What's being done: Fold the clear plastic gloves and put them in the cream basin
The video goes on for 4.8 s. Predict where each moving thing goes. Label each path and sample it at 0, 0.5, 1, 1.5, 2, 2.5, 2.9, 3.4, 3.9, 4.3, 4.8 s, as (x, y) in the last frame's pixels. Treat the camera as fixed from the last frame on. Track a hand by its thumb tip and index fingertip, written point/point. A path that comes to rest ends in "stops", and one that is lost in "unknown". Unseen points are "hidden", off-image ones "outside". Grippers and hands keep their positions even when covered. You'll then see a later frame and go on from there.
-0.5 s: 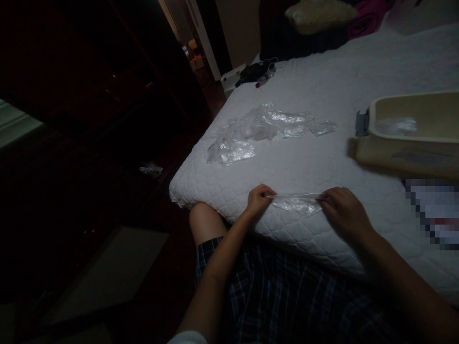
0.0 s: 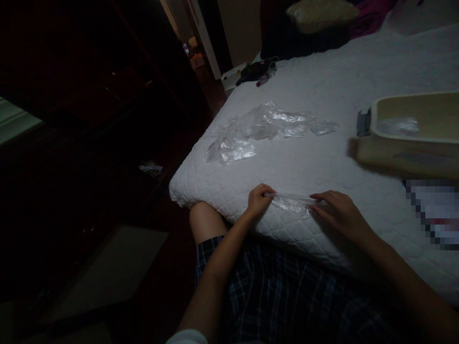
clear plastic glove: (293, 204) (289, 203) (288, 205) (286, 208) (295, 206) (299, 200) (304, 199) stops
left hand: (271, 195)/(275, 194) (270, 197)/(276, 194) (266, 203)/(273, 201) (263, 207)/(272, 203) (280, 225)/(282, 209) (301, 222)/(300, 202) (300, 220)/(298, 201) stops
right hand: (312, 206)/(309, 200) (304, 219)/(296, 216) (304, 219)/(297, 215) (304, 219)/(298, 217) (315, 213)/(310, 211) (295, 219)/(294, 196) (313, 211)/(314, 191) (319, 208)/(322, 189) (318, 205)/(326, 180) (292, 217)/(289, 196) (317, 204)/(319, 185)

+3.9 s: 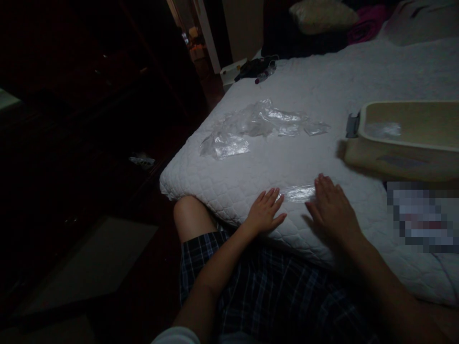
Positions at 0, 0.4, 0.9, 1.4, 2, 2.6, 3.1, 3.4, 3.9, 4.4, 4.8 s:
clear plastic glove: (298, 193) (298, 194) (296, 193) (297, 192) (296, 188) (297, 202) (295, 203) (296, 203) (298, 191) stops
left hand: (286, 216)/(284, 197) (286, 218)/(284, 197) (286, 216)/(284, 196) (286, 216)/(284, 196) (288, 219)/(285, 201) (286, 206)/(291, 201) (287, 205)/(293, 200) (289, 204)/(291, 200) (290, 201)/(291, 198) (294, 197)/(291, 200) (294, 195)/(290, 202)
right hand: (306, 203)/(315, 178) (281, 214)/(280, 193) (305, 202)/(308, 183) (309, 199)/(308, 182) (303, 203)/(296, 198) (308, 203)/(302, 203) (307, 207)/(297, 200) (306, 208)/(299, 199) (304, 205)/(299, 202) (305, 199)/(304, 200) (305, 198)/(305, 198)

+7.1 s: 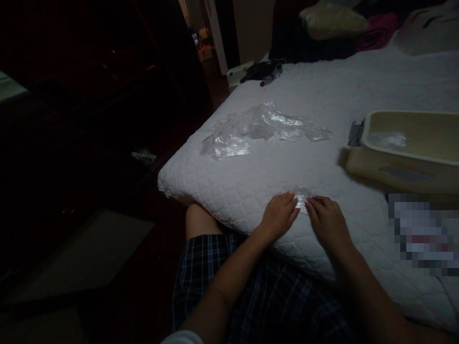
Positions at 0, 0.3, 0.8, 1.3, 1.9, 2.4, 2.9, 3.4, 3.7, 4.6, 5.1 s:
clear plastic glove: (301, 200) (302, 200) (301, 200) (305, 208) (302, 202) (303, 202) (310, 206) (449, 155) (457, 143) (406, 168) (406, 162)
left hand: (300, 210)/(299, 200) (299, 210)/(300, 201) (300, 213)/(298, 196) (296, 210)/(294, 210) (294, 206)/(291, 208) (295, 208)/(291, 209) (293, 210)/(292, 210) (292, 210)/(291, 212) stops
right hand: (307, 204)/(305, 200) (309, 213)/(302, 199) (308, 212)/(301, 206) (313, 204)/(309, 199) (308, 201)/(309, 203) (310, 200)/(310, 201) (321, 201)/(318, 203) outside outside (416, 172)/(411, 172) (416, 160)/(409, 162)

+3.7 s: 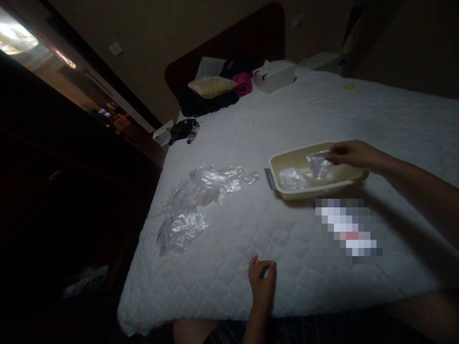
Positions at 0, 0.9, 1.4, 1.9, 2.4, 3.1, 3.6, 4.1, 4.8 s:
clear plastic glove: (319, 165) (311, 180) stops
clear plastic glove: hidden hidden hidden hidden hidden (168, 234) (234, 260) (235, 268) (238, 280)
left hand: (272, 262)/(274, 267) (271, 264)/(275, 269) (272, 263)/(275, 268) (259, 270)/(264, 269) (195, 243)/(195, 236) (171, 231)/(175, 231) (216, 248)/(225, 252) unknown
right hand: (324, 158)/(326, 160) (317, 179)/(315, 181) (312, 174)/(309, 177) (252, 242)/(245, 237) (252, 248)/(248, 240) (253, 247)/(249, 240) (253, 248)/(248, 239) (255, 261)/(247, 247) (249, 277)/(240, 266)

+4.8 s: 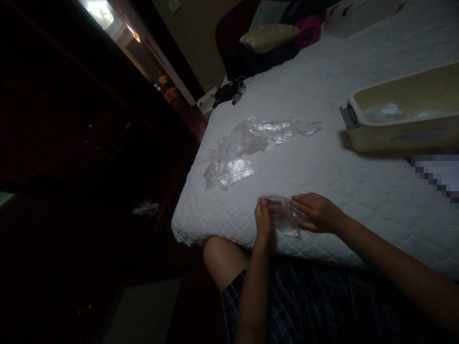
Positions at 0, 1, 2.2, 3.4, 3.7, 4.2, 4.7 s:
clear plastic glove: (284, 215) (309, 197) (315, 217) (318, 207) (316, 209) (315, 209) (313, 202)
left hand: (261, 197)/(273, 203) (276, 205)/(285, 213) (280, 202)/(284, 208) (281, 202)/(276, 197) (277, 200)/(276, 199) (280, 196)/(285, 189) (279, 196)/(278, 186)
right hand: (297, 216)/(287, 205) (324, 172)/(322, 176) (305, 176)/(304, 183) (309, 164)/(312, 164) (306, 169)/(306, 166) (304, 167)/(308, 169) (312, 159)/(313, 160)

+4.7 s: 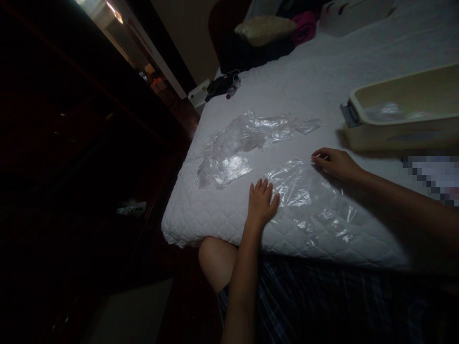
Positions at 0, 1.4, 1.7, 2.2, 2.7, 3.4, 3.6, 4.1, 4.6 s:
clear plastic glove: (311, 201) (301, 204) (301, 199) (308, 198) (309, 197) (308, 196) stops
left hand: (278, 195)/(276, 185) (262, 200)/(265, 194) (261, 198)/(263, 193) (273, 207)/(275, 206) (273, 209)/(276, 207) (273, 209)/(276, 207) (271, 210)/(275, 205) (279, 205)/(275, 203) (280, 204)/(274, 198)
right hand: (311, 158)/(311, 158) (327, 204)/(316, 189) (330, 198)/(322, 184) (339, 186)/(338, 177) (293, 230)/(287, 222) (289, 222)/(281, 216) (290, 211)/(282, 204) (292, 196)/(288, 190) (291, 194)/(289, 192)

